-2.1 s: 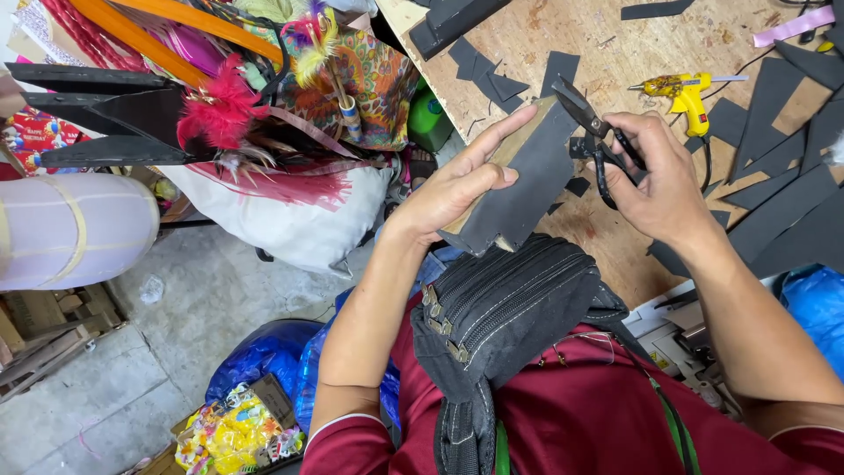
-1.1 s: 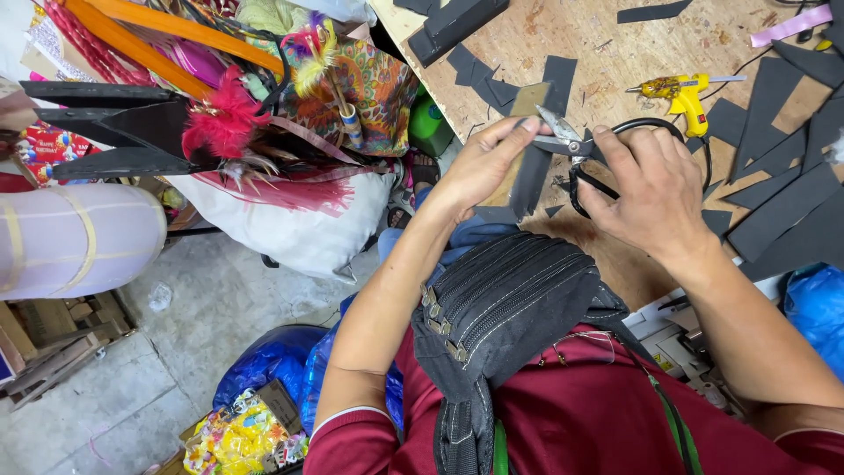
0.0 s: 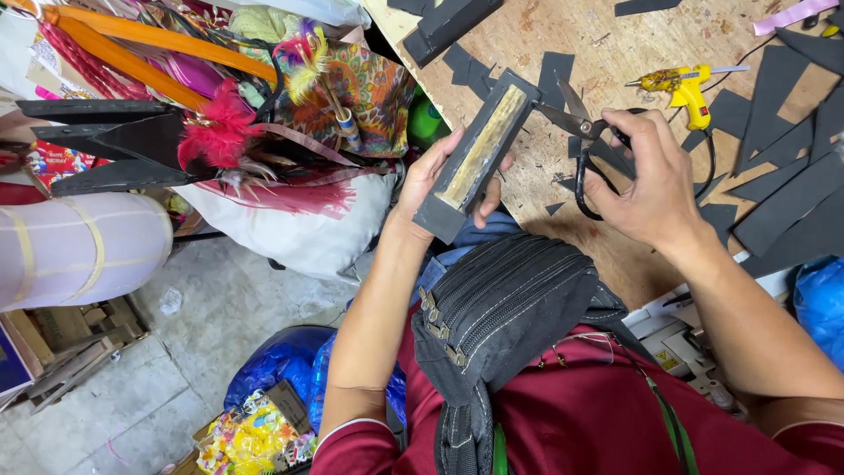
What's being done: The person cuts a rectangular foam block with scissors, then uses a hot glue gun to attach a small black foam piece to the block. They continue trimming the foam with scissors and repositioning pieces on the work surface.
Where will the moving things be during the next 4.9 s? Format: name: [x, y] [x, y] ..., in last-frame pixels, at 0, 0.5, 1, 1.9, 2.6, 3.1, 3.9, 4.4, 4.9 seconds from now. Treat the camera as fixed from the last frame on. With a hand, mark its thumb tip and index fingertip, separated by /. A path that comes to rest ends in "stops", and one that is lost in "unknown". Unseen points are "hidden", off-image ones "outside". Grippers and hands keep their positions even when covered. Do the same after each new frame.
black foam-covered block with exposed tan strip: [477, 156] [479, 164] [476, 171] [479, 178] [482, 180] [483, 186] [482, 187] [484, 185] [482, 171]
black-handled scissors: [587, 128] [587, 127] [583, 135] [590, 142] [592, 143] [581, 142] [574, 142] [608, 125] [578, 137]
left hand: [460, 132]/[509, 133] [466, 142]/[513, 155] [467, 149]/[510, 143] [467, 156]/[491, 135] [469, 160]/[491, 135] [473, 165]/[495, 144] [465, 172]/[480, 148] [460, 184]/[499, 136] [466, 165]/[507, 126]
right hand: [590, 172]/[608, 114] [593, 170]/[608, 115] [600, 173]/[605, 127] [604, 189]/[612, 133] [605, 189]/[610, 131] [592, 186]/[601, 128] [592, 181]/[596, 137] [596, 163]/[607, 130] [581, 181]/[599, 125]

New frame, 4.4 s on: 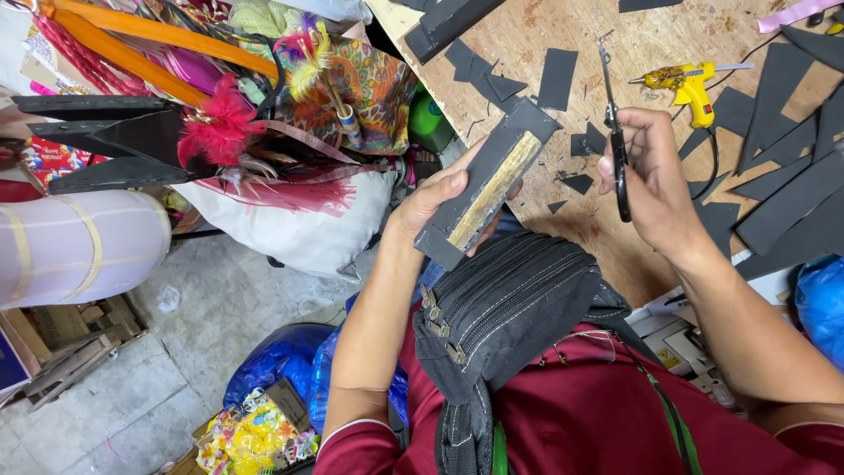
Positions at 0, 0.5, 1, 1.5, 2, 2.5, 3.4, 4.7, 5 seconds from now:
black foam-covered block with exposed tan strip: [487, 182] [484, 169] [482, 168] [477, 151] [487, 138] [506, 135] [523, 135] [489, 171] [490, 173]
black-handled scissors: [613, 121] [582, 134] [582, 135] [591, 132] [580, 130] [581, 133] [563, 186] [572, 126] [579, 129]
left hand: [463, 182]/[502, 132] [469, 162]/[510, 123] [469, 162]/[508, 129] [460, 139]/[501, 146] [469, 146]/[465, 83] [523, 140]/[485, 96] [454, 135]/[469, 144] [454, 164]/[482, 176] [450, 168]/[476, 177]
right hand: [601, 160]/[612, 127] [585, 179]/[604, 122] [599, 177]/[603, 130] [592, 172]/[601, 129] [584, 171]/[607, 120] [587, 170]/[607, 120] [565, 214]/[577, 173] [578, 169]/[598, 125] [591, 168]/[605, 127]

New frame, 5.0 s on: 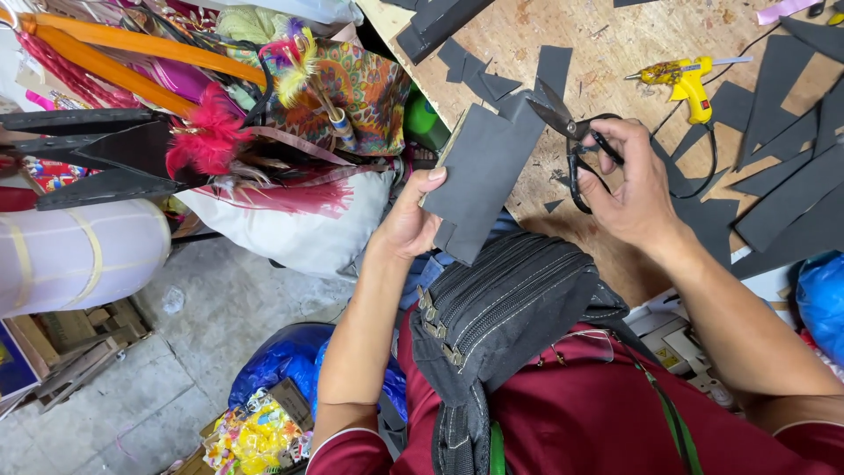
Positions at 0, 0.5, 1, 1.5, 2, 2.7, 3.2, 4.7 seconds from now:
black foam-covered block with exposed tan strip: [483, 175] [477, 182] [477, 186] [481, 192] [478, 191] [476, 189] [499, 146] [516, 144]
black-handled scissors: [572, 129] [572, 137] [574, 140] [584, 150] [576, 148] [571, 149] [585, 132] [597, 143]
left hand: [442, 171]/[469, 180] [435, 180]/[473, 186] [434, 184]/[466, 192] [439, 194]/[457, 209] [447, 198]/[469, 192] [443, 197]/[466, 183] [493, 159]/[489, 138] [549, 146]/[496, 112]
right hand: [585, 169]/[599, 127] [588, 173]/[601, 134] [597, 173]/[609, 138] [596, 192]/[610, 145] [590, 183]/[606, 140] [586, 183]/[599, 146] [581, 162]/[599, 135] [584, 182]/[617, 147]

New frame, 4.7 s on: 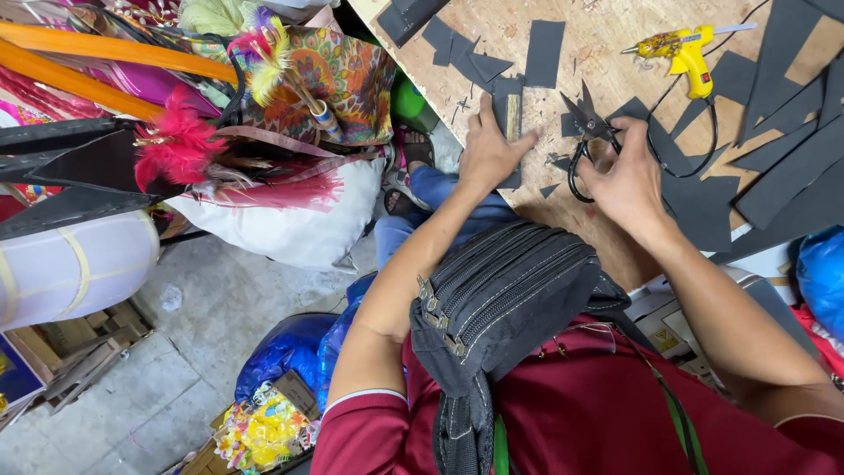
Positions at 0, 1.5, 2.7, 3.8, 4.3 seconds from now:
black foam-covered block with exposed tan strip: [508, 129] [478, 159] [486, 166] [488, 137] [486, 133]
black-handled scissors: [592, 125] [571, 121] [579, 124] [578, 119] [594, 119]
left hand: [542, 130]/[485, 96] [459, 168]/[477, 140] [468, 170]/[492, 143] [483, 177]/[488, 90] [482, 174]/[483, 90]
right hand: [580, 168]/[613, 129] [594, 152]/[596, 113] [596, 152]/[603, 114] [594, 158]/[605, 110] [601, 149]/[606, 115]

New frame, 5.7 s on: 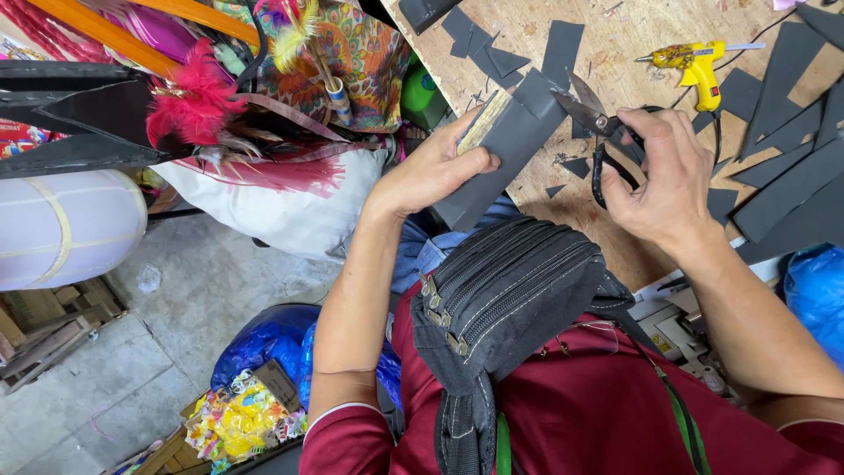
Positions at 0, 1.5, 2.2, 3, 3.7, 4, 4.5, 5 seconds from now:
black foam-covered block with exposed tan strip: [501, 148] [508, 140] [527, 99] [523, 110] [542, 126] [527, 157] [511, 118] [527, 111]
black-handled scissors: [601, 123] [607, 107] [553, 164] [599, 164] stops
small black foam rectangle: [562, 53] [562, 53] [562, 53] [562, 53] [562, 53] [562, 53] [565, 57] [582, 57]
left hand: [496, 159]/[516, 127] [495, 115]/[505, 114] [533, 160]/[525, 149] [534, 165]/[497, 109] [514, 155]/[513, 109] [521, 202]/[521, 129] [534, 147]/[500, 77] [547, 144]/[520, 75]
right hand: [609, 165]/[626, 116] [599, 139]/[625, 96] [554, 198]/[564, 156] [598, 193]/[614, 172] [515, 172]/[577, 108] [499, 194]/[543, 150] [576, 75]/[587, 75] [586, 58]/[590, 56]

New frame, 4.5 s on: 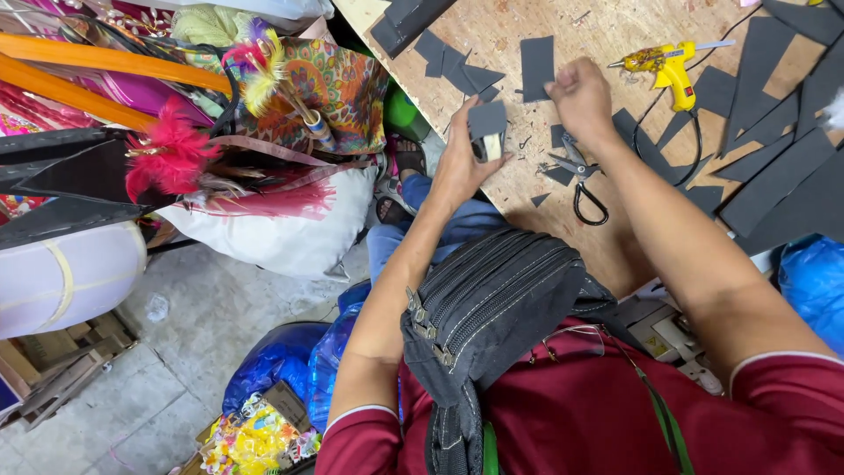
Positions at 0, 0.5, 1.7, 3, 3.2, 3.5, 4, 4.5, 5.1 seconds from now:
black foam-covered block with exposed tan strip: [488, 132] [502, 126] [506, 127] [516, 124] [516, 127] [518, 131] [441, 66] [462, 64] [526, 141]
yellow hot glue gun: [670, 65] [670, 65] [670, 65] [674, 108] [638, 132] [631, 131] [656, 92] [720, 74] [742, 64]
small black foam rectangle: [537, 69] [552, 69] [555, 158] [539, 182] stops
long black foam-covered block: [410, 20] [410, 20] [410, 20] [410, 20] [410, 20] [410, 20] [410, 20] outside [563, 48]
left hand: [513, 159]/[474, 95] [524, 156]/[492, 92] [526, 156]/[490, 89] [536, 159]/[498, 88] [536, 162]/[502, 84] [535, 164]/[508, 93] [469, 64]/[429, 21] [488, 68]/[451, 18] [549, 146]/[534, 76]
right hand: [550, 85]/[560, 84] [556, 69]/[560, 66] [565, 142]/[576, 169] [656, 122]/[643, 112] [624, 152]/[619, 131] [617, 147]/[617, 136] [644, 97]/[636, 91] [710, 74]/[710, 71] [731, 70]/[722, 65]

